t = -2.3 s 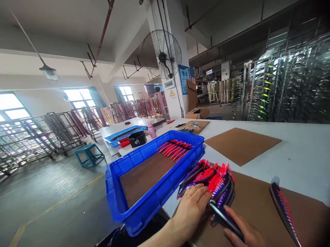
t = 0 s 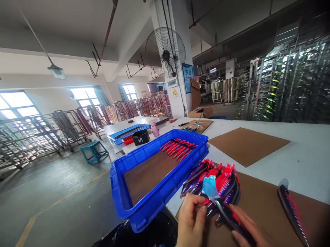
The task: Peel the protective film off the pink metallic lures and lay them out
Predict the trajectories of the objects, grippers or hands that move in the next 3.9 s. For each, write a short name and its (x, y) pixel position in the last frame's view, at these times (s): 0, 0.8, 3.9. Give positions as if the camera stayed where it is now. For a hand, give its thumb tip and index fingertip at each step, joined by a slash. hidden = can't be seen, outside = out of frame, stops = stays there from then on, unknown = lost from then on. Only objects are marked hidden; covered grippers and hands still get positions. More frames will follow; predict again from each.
pink and purple metallic lure: (232, 219) (229, 220) (229, 227)
blue and pink protective film: (210, 187) (204, 195) (214, 223)
left hand: (201, 205)/(203, 204) (212, 211)/(210, 218) (213, 211)/(217, 216)
right hand: (234, 228)/(226, 208) (232, 231)/(220, 212) (237, 220)/(221, 224)

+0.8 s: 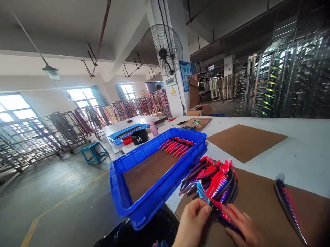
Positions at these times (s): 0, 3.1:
blue and pink protective film: (203, 191) (212, 218)
left hand: (209, 206)/(208, 213) (210, 206)/(215, 211)
right hand: (230, 225)/(218, 208) (234, 214)/(219, 219)

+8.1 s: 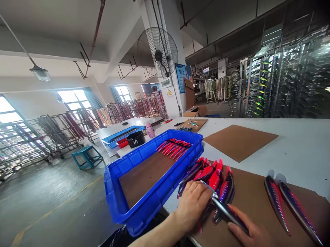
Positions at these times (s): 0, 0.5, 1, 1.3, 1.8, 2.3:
blue and pink protective film: (208, 188) (206, 192) (209, 186) (210, 183) (204, 190) (200, 190)
left hand: (210, 199)/(212, 194) (210, 202)/(204, 206) (213, 211)/(212, 201) (209, 202)/(212, 198) (217, 207)/(214, 214) (206, 204)/(209, 209)

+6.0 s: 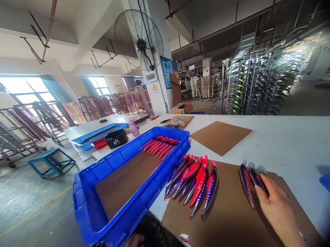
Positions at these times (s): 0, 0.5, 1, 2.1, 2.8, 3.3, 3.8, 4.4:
pink and purple metallic lure: (259, 184) (261, 191) stops
pink and purple metallic lure: (200, 185) (202, 186) (229, 200) (212, 214) (218, 213) (213, 214) (216, 209) (209, 213)
blue and pink protective film: (205, 163) (205, 162) (210, 169) hidden (198, 197) (194, 207) (189, 200) (186, 190)
right hand: (257, 184)/(257, 176) (231, 191)/(223, 186) (226, 209)/(218, 188) (218, 215)/(212, 201) (219, 208)/(214, 222) (218, 212)/(209, 206) (219, 214)/(213, 199) (224, 215)/(206, 208)

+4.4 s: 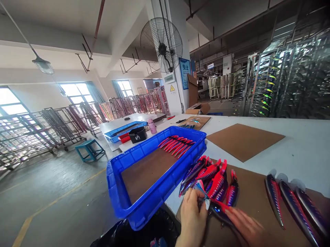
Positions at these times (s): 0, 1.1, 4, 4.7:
pink and purple metallic lure: (227, 216) (227, 223) (268, 203) (268, 203)
pink and purple metallic lure: (233, 191) (233, 191) (245, 189) (215, 214)
left hand: (201, 203)/(204, 201) (205, 222)/(214, 225) (205, 225)/(213, 236) (200, 202)/(205, 193)
right hand: (243, 225)/(223, 213) (242, 221)/(222, 217) (249, 199)/(248, 182) (224, 220)/(213, 204)

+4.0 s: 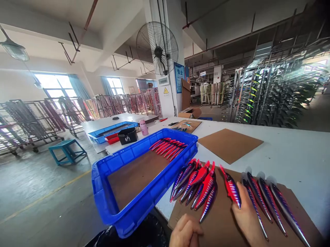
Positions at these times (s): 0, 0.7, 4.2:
pink and purple metallic lure: (232, 189) (206, 214) hidden
left hand: (196, 226)/(204, 236) (192, 203)/(197, 194) (196, 208)/(195, 207)
right hand: (235, 199)/(235, 182) (213, 220)/(204, 205) unknown

